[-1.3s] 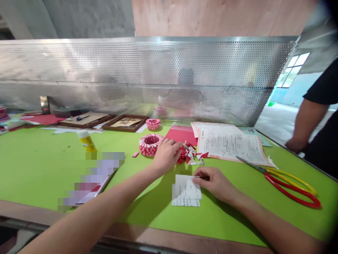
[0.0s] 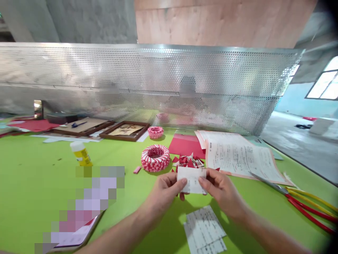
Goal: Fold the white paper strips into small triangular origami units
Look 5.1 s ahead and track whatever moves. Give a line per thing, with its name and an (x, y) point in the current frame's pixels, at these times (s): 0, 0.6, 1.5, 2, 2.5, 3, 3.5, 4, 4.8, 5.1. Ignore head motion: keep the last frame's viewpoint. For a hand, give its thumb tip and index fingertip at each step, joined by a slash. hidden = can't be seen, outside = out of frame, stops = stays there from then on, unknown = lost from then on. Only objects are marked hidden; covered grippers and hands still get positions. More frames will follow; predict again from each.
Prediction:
white printed paper strip: (192, 180) (193, 182) (200, 188) (197, 181) (197, 181) (191, 193) (198, 192) (194, 198) stops
left hand: (191, 180)/(191, 189) (187, 180)/(194, 180) (188, 187)/(193, 187) (185, 183)/(193, 183) (198, 190)/(198, 179) (190, 198)/(188, 207) (194, 198)/(197, 201) (199, 193)/(197, 202) (201, 198)/(195, 208) (203, 198)/(191, 211)
right hand: (199, 179)/(197, 181) (202, 180)/(199, 182) (214, 186)/(209, 186) (215, 174)/(199, 174) (201, 179)/(197, 181) (197, 193)/(195, 182) (199, 196)/(197, 194) (197, 192)/(196, 197) (196, 185)/(203, 198) (196, 185)/(205, 197)

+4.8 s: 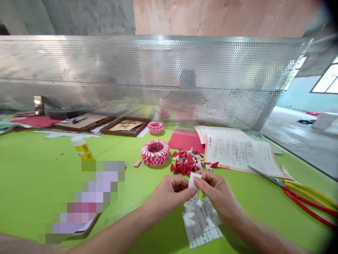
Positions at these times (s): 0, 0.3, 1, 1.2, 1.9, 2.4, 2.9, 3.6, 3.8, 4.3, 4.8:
white printed paper strip: (193, 189) (193, 189) (190, 183) (190, 183) (195, 194) (190, 182) (186, 189) (177, 176) (183, 188) (190, 182) (192, 188)
left hand: (198, 190)/(193, 199) (200, 190)/(188, 202) (192, 182)/(187, 195) (191, 181)/(189, 194) (202, 194)/(190, 205) (194, 180)/(190, 193) (191, 181)/(190, 184) (180, 167)/(179, 169) (189, 178)/(188, 181) (195, 183)/(190, 190) (193, 183)/(192, 192)
right hand: (194, 178)/(200, 190) (194, 178)/(202, 189) (191, 182)/(191, 186) (194, 180)/(196, 190) (206, 166)/(206, 172) (192, 181)/(193, 188) (188, 187)/(193, 199) (191, 187)/(191, 196) (189, 186)/(188, 189) (193, 182)/(193, 185) (195, 185)/(195, 183)

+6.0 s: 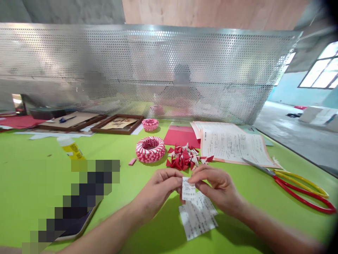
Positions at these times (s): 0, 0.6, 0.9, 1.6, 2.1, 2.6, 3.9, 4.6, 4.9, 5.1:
white printed paper strip: (189, 188) (186, 184) (186, 187) (189, 177) (189, 172) (188, 175) (194, 183) (194, 171) (193, 175) (192, 174)
left hand: (187, 181)/(191, 181) (186, 176)/(187, 188) (187, 177)/(186, 191) (191, 184)/(184, 197) (189, 178)/(188, 184) (188, 176)/(188, 187) (200, 183)/(188, 190) (199, 180)/(194, 190) (195, 182)/(190, 192) (194, 181)/(188, 192)
right hand: (197, 183)/(188, 184) (190, 180)/(187, 182) (190, 179)/(191, 189) (194, 172)/(191, 174) (194, 172)/(193, 178) (192, 174)/(193, 183) (192, 175)/(191, 179) (194, 168)/(194, 167) (193, 170)/(195, 180) (195, 170)/(192, 169)

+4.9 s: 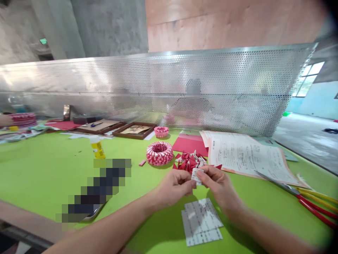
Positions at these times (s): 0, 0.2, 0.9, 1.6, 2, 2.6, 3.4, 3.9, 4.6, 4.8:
left hand: (198, 184)/(194, 194) (198, 182)/(191, 193) (198, 179)/(192, 189) (198, 182)/(201, 179) (194, 173)/(194, 184) (201, 183)/(197, 189) (203, 187)/(202, 190) (203, 185)/(202, 191) (201, 188)/(200, 191) (196, 185)/(200, 187)
right hand: (197, 171)/(199, 182) (199, 172)/(196, 172) (204, 174)/(198, 166) (210, 183)/(202, 187) (210, 186)/(202, 189) (203, 184)/(204, 186) (200, 177)/(203, 182) (200, 177)/(203, 183) (198, 181)/(207, 195) (196, 180)/(197, 194)

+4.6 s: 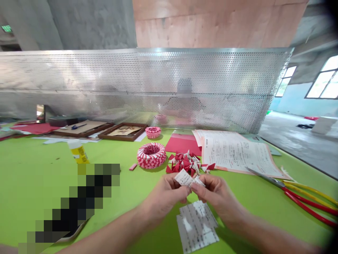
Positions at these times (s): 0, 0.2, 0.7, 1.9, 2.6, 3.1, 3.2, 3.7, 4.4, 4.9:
white printed paper strip: (188, 180) (186, 178) (189, 171) (187, 196) (189, 196) (191, 194) (191, 194) (191, 194) (189, 176) (190, 179)
left hand: (196, 192)/(195, 195) (190, 189)/(195, 190) (190, 177)/(186, 191) (190, 187)/(190, 194) (192, 184)/(190, 194) (195, 186)/(193, 197) (195, 188)/(194, 199) (194, 185)/(193, 196) (186, 173)/(187, 182) (191, 180)/(192, 193)
right hand: (192, 184)/(202, 198) (191, 183)/(192, 198) (191, 183)/(196, 198) (201, 195)/(192, 192) (203, 195)/(190, 192) (195, 185)/(193, 191) (194, 186)/(194, 193) (194, 184)/(197, 197) (193, 184)/(191, 178) (198, 179)/(196, 178)

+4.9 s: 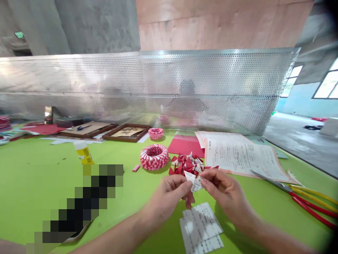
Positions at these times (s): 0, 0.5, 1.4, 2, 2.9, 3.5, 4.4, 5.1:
white printed paper strip: (193, 181) (192, 179) (193, 180) (196, 185) (198, 184) (201, 187) (193, 177) (193, 183)
left hand: (195, 183)/(196, 196) (194, 180)/(194, 195) (196, 183)/(198, 197) (199, 195)/(190, 208) (204, 193)/(198, 207) (199, 195)/(195, 212) (194, 181)/(195, 195) (199, 189)/(197, 197)
right hand: (202, 181)/(200, 181) (201, 187)/(198, 186) (200, 184)/(199, 185) (197, 188)/(198, 192) (198, 186)/(200, 192) (196, 192)/(200, 198) (199, 180)/(197, 178) (198, 187)/(197, 184)

